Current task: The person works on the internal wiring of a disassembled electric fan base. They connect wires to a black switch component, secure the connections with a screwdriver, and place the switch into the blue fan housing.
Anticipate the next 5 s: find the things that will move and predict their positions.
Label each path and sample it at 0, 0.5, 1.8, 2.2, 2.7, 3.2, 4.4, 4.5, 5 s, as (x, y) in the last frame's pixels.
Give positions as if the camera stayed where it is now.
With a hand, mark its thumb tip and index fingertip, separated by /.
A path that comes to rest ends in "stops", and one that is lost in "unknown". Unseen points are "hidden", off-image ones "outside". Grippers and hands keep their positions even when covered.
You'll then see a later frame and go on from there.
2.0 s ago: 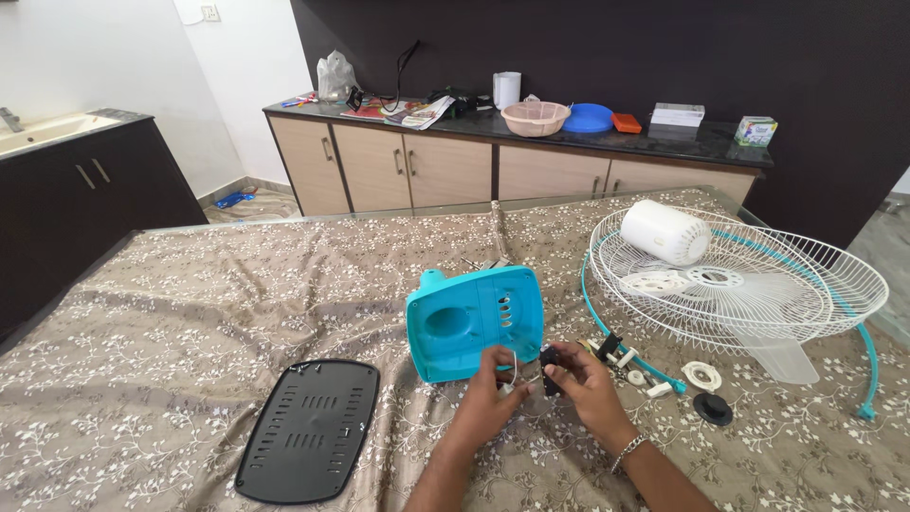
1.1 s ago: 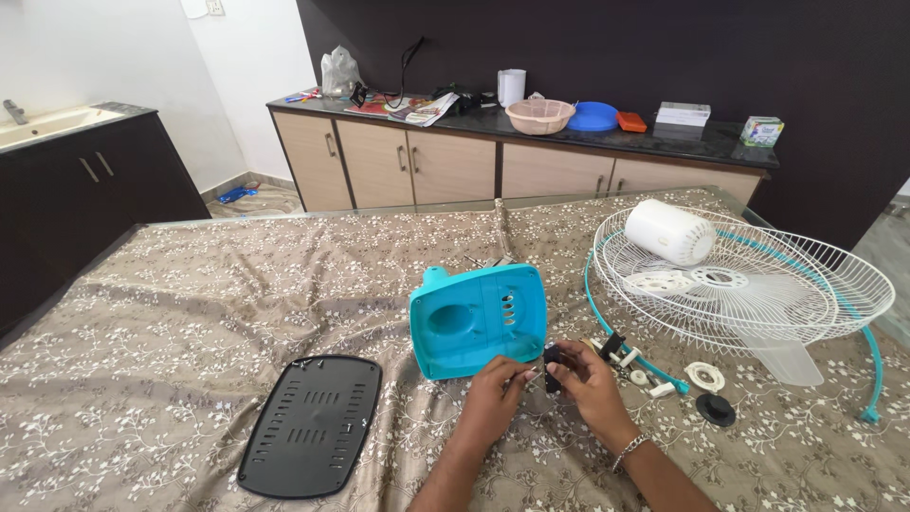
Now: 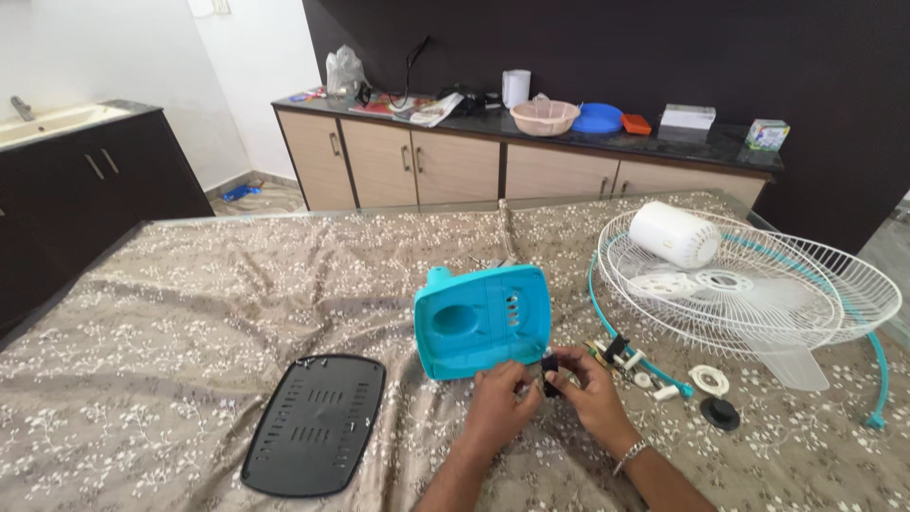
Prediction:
left hand: (537, 388)/(528, 385) (538, 388)/(527, 387) (534, 379)/(531, 371) (536, 387)/(529, 382) (537, 388)/(526, 385) (537, 389)/(529, 385) (538, 387)/(530, 381) (539, 386)/(530, 374) (542, 389)/(542, 366)

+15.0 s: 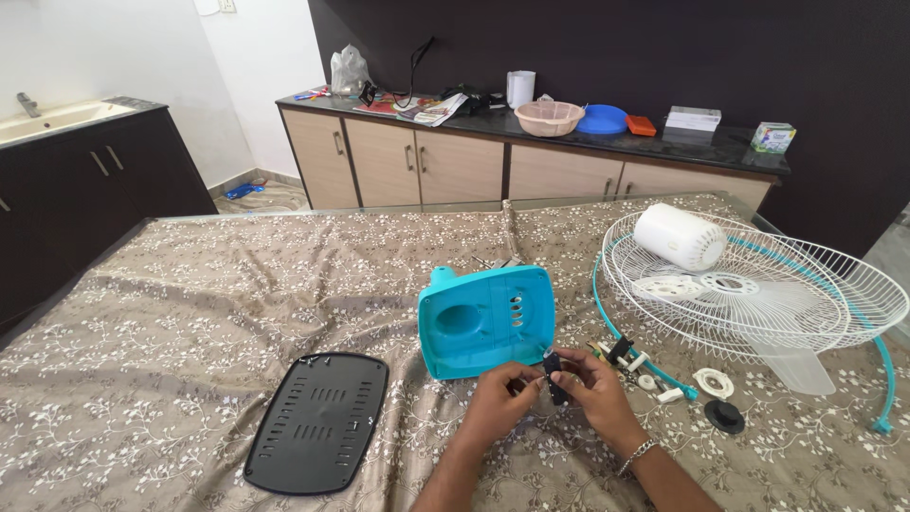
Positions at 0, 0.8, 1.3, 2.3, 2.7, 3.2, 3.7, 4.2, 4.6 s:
white capacitor with wires: hidden hidden hidden (521, 406) (504, 375) (502, 370) (502, 386) stops
left hand: (541, 384)/(539, 379) (540, 383)/(538, 381) (541, 383)/(538, 381) (523, 433)/(523, 385) (506, 388)/(510, 367) (506, 382)/(505, 364) (509, 402)/(512, 369) (450, 341)/(424, 331) (435, 339)/(428, 322)

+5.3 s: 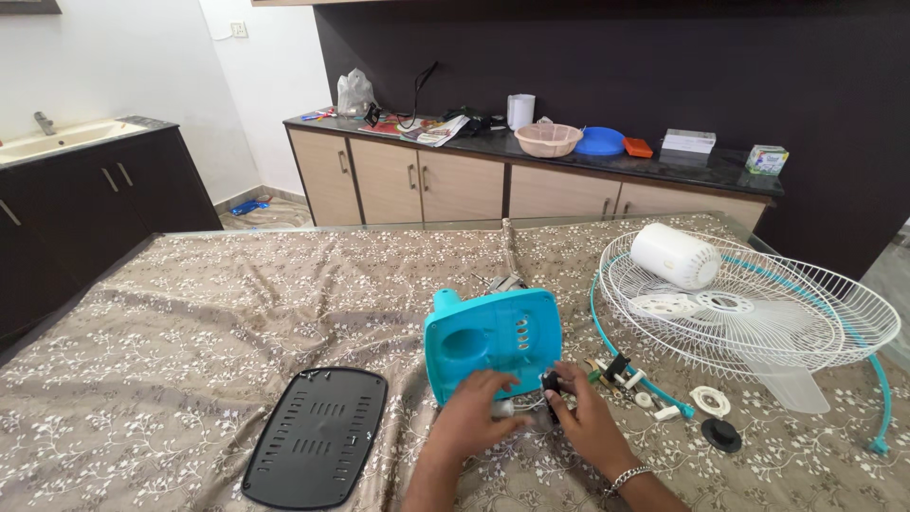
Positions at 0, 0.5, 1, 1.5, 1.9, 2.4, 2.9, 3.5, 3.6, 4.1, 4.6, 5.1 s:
black switch block: (552, 388) (545, 390) (537, 362) (526, 340) (523, 337) (523, 334) (523, 336) (526, 342) stops
white capacitor with wires: (500, 408) (496, 397) (485, 375) (476, 361) (476, 358) (481, 357) (480, 355) (479, 357) (479, 358) stops
left hand: (525, 427)/(512, 387) (511, 415)/(507, 388) (501, 381)/(490, 360) (489, 364)/(477, 345) (481, 364)/(479, 344) (480, 364)/(479, 347) (478, 364)/(478, 346) (476, 367)/(480, 347) (478, 370)/(485, 349) (490, 384)/(503, 370) stops
right hand: (551, 394)/(557, 366) (544, 402)/(548, 377) (541, 362)/(550, 342) (527, 339)/(537, 321) (526, 337)/(535, 319) (527, 335)/(541, 318) (531, 335)/(553, 319) (554, 349)/(560, 339) (557, 352)/(562, 339) (565, 360)/(570, 348) (560, 369)/(568, 358) (538, 400)/(541, 390)

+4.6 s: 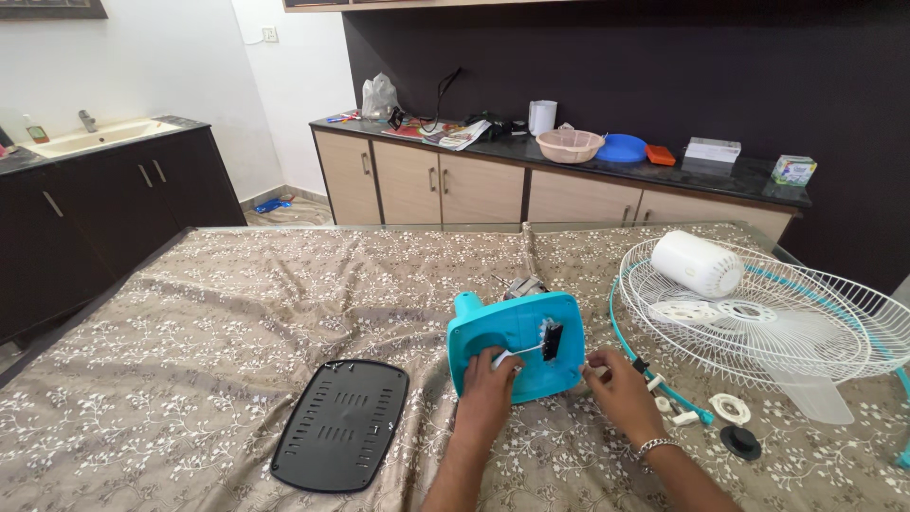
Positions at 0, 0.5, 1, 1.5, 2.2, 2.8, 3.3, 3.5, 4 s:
black switch block: (550, 340) (550, 340) (550, 340) (550, 340) (552, 341) (563, 382) stops
white capacitor with wires: (502, 360) (501, 359) (500, 359) (508, 370) (517, 383) (510, 408) stops
left hand: (514, 375)/(520, 363) (518, 379)/(519, 364) (517, 374)/(515, 359) (517, 376)/(506, 358) (529, 388)/(514, 363) (509, 426)/(501, 406) (386, 436)/(385, 420) (387, 424)/(389, 413) (370, 423)/(367, 418)
right hand: (581, 368)/(589, 357) (559, 397)/(562, 387) (562, 400)/(566, 393) (559, 404)/(563, 396) (546, 347)/(562, 336) (555, 388)/(572, 375) (541, 382)/(556, 380) stops

